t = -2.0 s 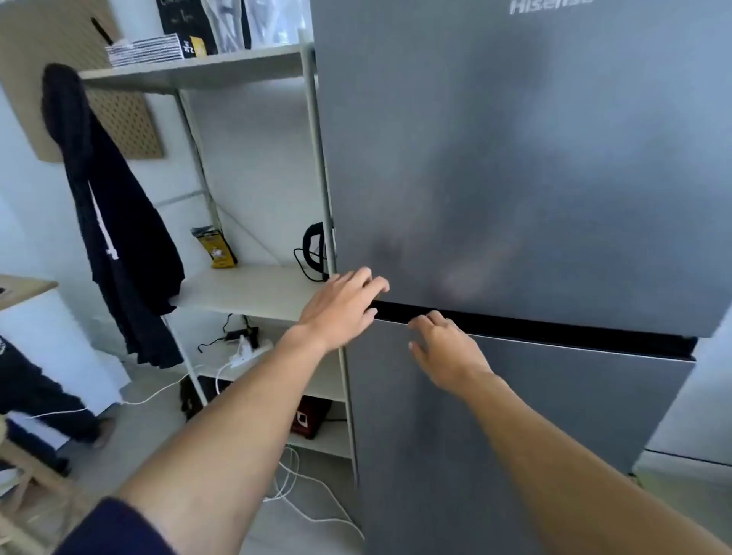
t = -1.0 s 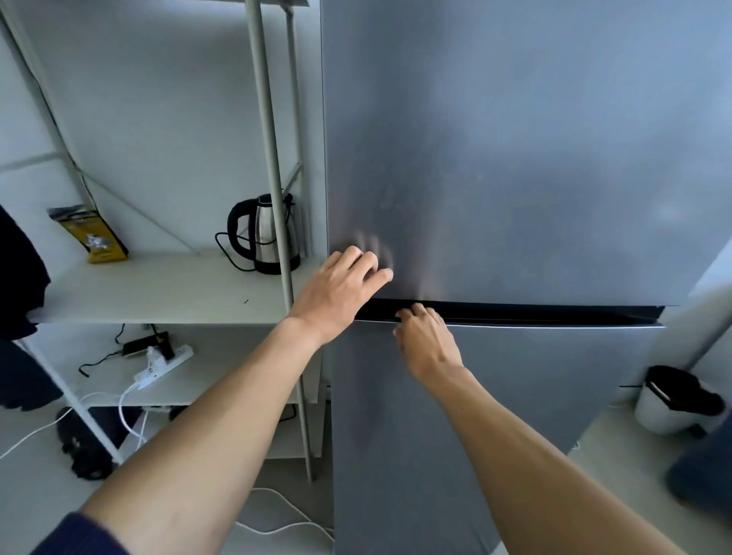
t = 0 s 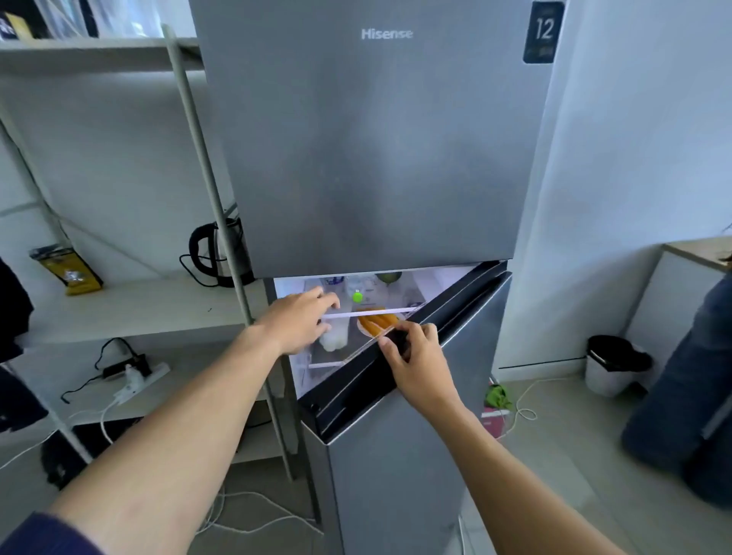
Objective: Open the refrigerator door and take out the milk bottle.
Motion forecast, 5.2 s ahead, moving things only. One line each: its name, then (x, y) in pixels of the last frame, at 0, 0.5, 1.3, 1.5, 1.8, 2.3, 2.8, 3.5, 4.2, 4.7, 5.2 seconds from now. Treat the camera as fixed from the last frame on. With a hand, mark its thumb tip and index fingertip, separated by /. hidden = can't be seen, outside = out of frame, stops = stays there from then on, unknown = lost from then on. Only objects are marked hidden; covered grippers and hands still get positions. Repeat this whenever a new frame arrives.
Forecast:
grey lower refrigerator door: (406, 441) (482, 482) (572, 493) (565, 499) (574, 496) (594, 466) stops
white plastic milk bottle: hidden hidden outside outside outside outside outside outside outside (457, 497) (393, 458)
blue bottle cap: hidden hidden hidden hidden hidden (505, 529) (505, 529) (505, 529) (497, 514) (450, 468) (394, 410)
left hand: (328, 320)/(335, 304) (431, 434)/(440, 427) (658, 531)/(629, 499) (669, 534)/(635, 503) (661, 523)/(646, 466) (464, 455)/(457, 423) (430, 469)/(428, 448) (454, 512)/(453, 493) (453, 516)/(452, 497) (417, 509)/(413, 480) (395, 476)/(376, 423)
right hand: (383, 336)/(391, 326) (535, 399)/(527, 373) outside outside outside (536, 449)/(544, 479) (501, 470)/(506, 492) (481, 541)/(491, 546) (482, 536)/(497, 546) (451, 492)/(461, 486) (402, 441)/(409, 440)

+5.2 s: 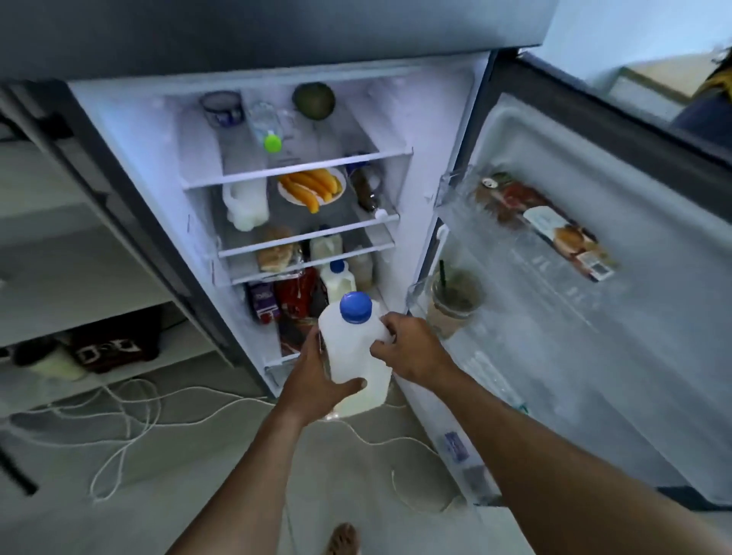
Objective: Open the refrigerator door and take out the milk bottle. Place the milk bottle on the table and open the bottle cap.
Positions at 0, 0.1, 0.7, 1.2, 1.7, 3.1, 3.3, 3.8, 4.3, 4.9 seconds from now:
grey lower refrigerator door: (572, 303) (572, 303) (572, 303) (572, 303) (526, 373) (356, 279) (351, 269) (336, 252) (321, 224) (198, 212)
white plastic milk bottle: (356, 357) (358, 351) (515, 325) (618, 362) (515, 404) outside outside outside outside outside
blue bottle cap: (356, 307) (356, 298) (603, 163) outside (632, 215) outside outside outside outside hidden
left hand: (365, 386)/(330, 324) (371, 382)/(329, 318) (588, 337)/(495, 254) outside/(611, 277) (650, 445)/(461, 327) outside outside outside outside unknown
right hand: (372, 345)/(380, 341) (378, 339)/(382, 331) (670, 264)/(620, 238) outside outside (121, 193)/(131, 131) (135, 173)/(127, 83) (133, 191)/(115, 91) (28, 167)/(80, 96) outside

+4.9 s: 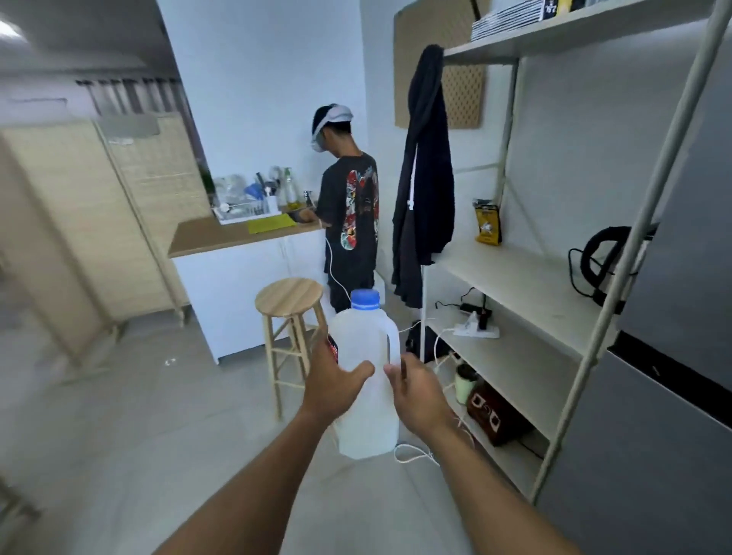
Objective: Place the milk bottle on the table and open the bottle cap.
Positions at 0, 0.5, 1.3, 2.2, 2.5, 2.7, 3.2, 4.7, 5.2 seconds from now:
white plastic milk bottle: (365, 378) outside hidden hidden hidden hidden hidden hidden hidden
blue bottle cap: (365, 299) outside hidden hidden hidden hidden hidden hidden hidden
left hand: (369, 366)/(350, 339) (22, 530)/outside unknown
right hand: (388, 365)/(392, 372) (55, 503)/(71, 514) unknown

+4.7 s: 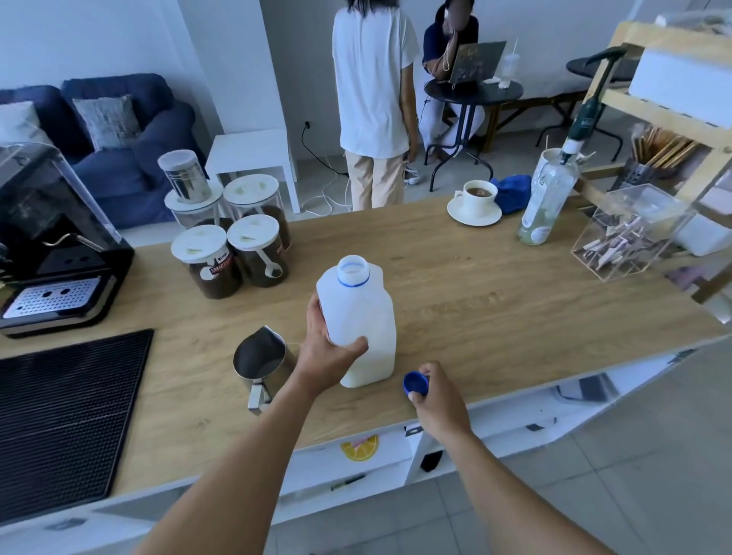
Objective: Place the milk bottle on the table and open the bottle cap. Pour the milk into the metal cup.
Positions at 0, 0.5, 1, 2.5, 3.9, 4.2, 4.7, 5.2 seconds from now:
white plastic milk bottle: (358, 325) (359, 328) (354, 327) (271, 305) (259, 290) stops
metal cup with handle: (264, 364) (264, 364) (264, 364) (223, 307) stops
left hand: (366, 340)/(330, 293) (369, 342)/(325, 294) (269, 371)/(254, 381) (210, 320)/(199, 339) (207, 318)/(188, 338) stops
right hand: (414, 390)/(420, 371) (401, 329)/(397, 327) (391, 300)/(374, 320) (252, 263)/(275, 282) (233, 273)/(244, 279) (231, 274)/(240, 279) stops

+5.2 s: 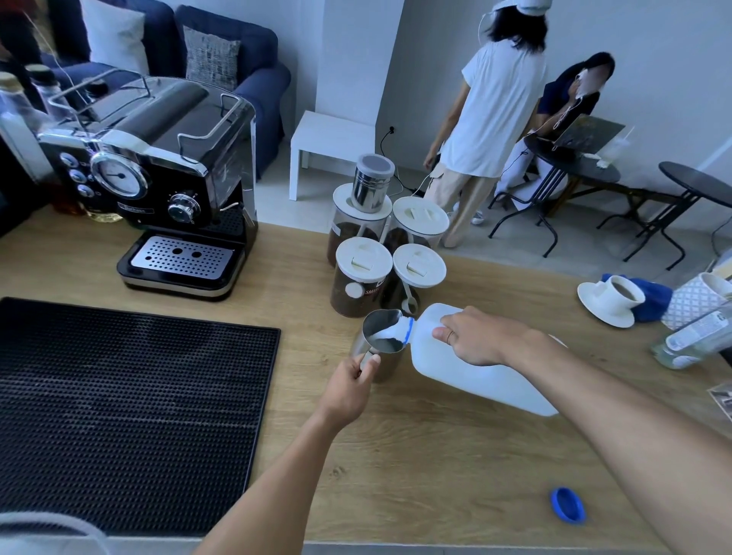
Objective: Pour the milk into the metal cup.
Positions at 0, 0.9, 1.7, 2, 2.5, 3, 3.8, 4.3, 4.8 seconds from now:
white plastic milk bottle: (480, 362) (483, 361) (483, 358) (485, 356) (485, 356) (484, 354) (483, 360) (477, 381) (480, 369)
left hand: (375, 356)/(358, 375) (378, 356)/(359, 375) (375, 356)/(357, 378) (376, 357)/(357, 376) (376, 357)/(359, 379) (375, 355)/(359, 379) (374, 355)/(373, 374) (375, 356)/(362, 381) (376, 358)/(359, 376)
right hand: (437, 327)/(458, 341) (437, 326)/(458, 339) (435, 326)/(448, 336) (440, 326)/(443, 337) (437, 328)/(448, 339) (436, 327)/(449, 342) (436, 330)/(451, 340) (439, 332)/(459, 353) (436, 333)/(448, 346)

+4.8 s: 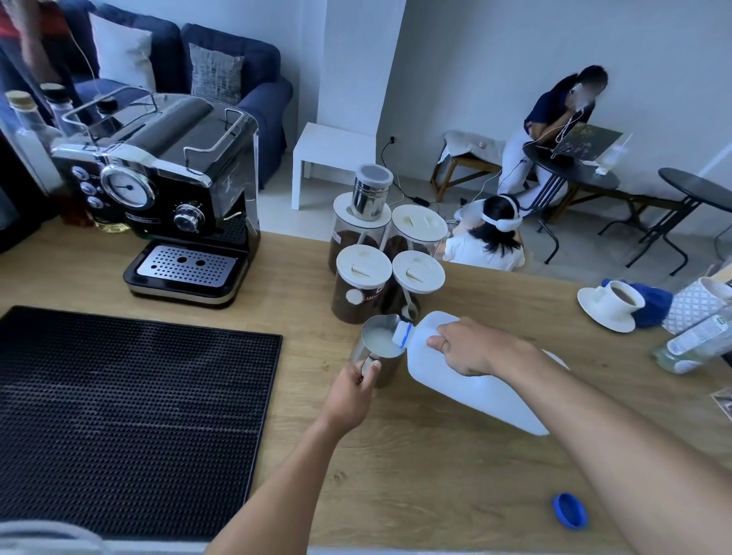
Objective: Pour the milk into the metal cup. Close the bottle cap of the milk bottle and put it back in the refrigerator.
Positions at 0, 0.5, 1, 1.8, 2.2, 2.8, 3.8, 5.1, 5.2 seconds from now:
white plastic milk bottle: (478, 373) (478, 370) (471, 388) (476, 360) (496, 381) (530, 436) (522, 434) (539, 440) (540, 441)
blue bottle cap: (570, 510) (570, 510) (570, 510) (570, 510) (570, 510) (570, 510) (600, 397) (571, 386) (574, 386)
left hand: (376, 363)/(359, 381) (375, 362)/(360, 384) (376, 362)/(359, 380) (377, 363)/(371, 386) (369, 348)/(358, 355) (537, 468)/(505, 376) (541, 464)/(495, 388) stops
right hand: (435, 337)/(446, 350) (444, 334)/(436, 338) (442, 334)/(459, 361) (502, 318)/(496, 360) (526, 363)/(512, 396) (576, 398)/(547, 430) (585, 412)/(596, 365) (563, 404)/(541, 363) (562, 406)/(545, 362)

